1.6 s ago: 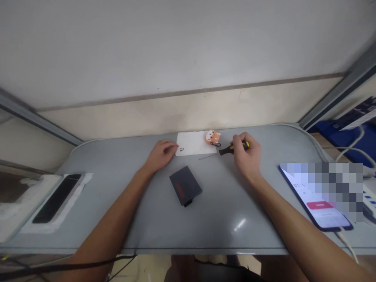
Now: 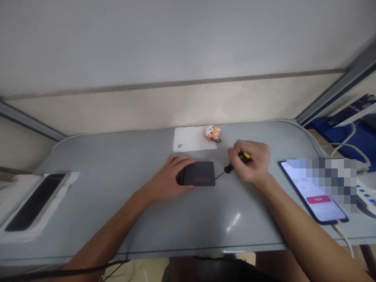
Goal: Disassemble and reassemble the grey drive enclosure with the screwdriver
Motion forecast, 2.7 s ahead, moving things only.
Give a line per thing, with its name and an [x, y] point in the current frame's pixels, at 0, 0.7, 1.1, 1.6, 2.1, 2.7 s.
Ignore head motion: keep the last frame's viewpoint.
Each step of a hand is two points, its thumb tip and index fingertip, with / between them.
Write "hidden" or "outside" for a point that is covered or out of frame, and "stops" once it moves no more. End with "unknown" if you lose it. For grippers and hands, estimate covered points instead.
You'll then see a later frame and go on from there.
black and yellow screwdriver: [232, 166] [211, 173] [227, 163] [222, 162] [215, 152] [209, 145]
grey drive enclosure shell: [199, 174] [205, 172] [220, 168] stops
black tray with green circuit board: [181, 175] [188, 174] [191, 172] [195, 172] stops
left hand: [194, 188]/[197, 164] [202, 191]/[201, 159] [190, 177]/[196, 160] [194, 177]/[198, 166] [199, 178]/[201, 171] [200, 178]/[202, 171]
right hand: [230, 150]/[240, 164] [213, 162]/[221, 176] [229, 146]/[237, 161] [227, 148]/[234, 162] [215, 147]/[215, 141] [218, 120]/[213, 134]

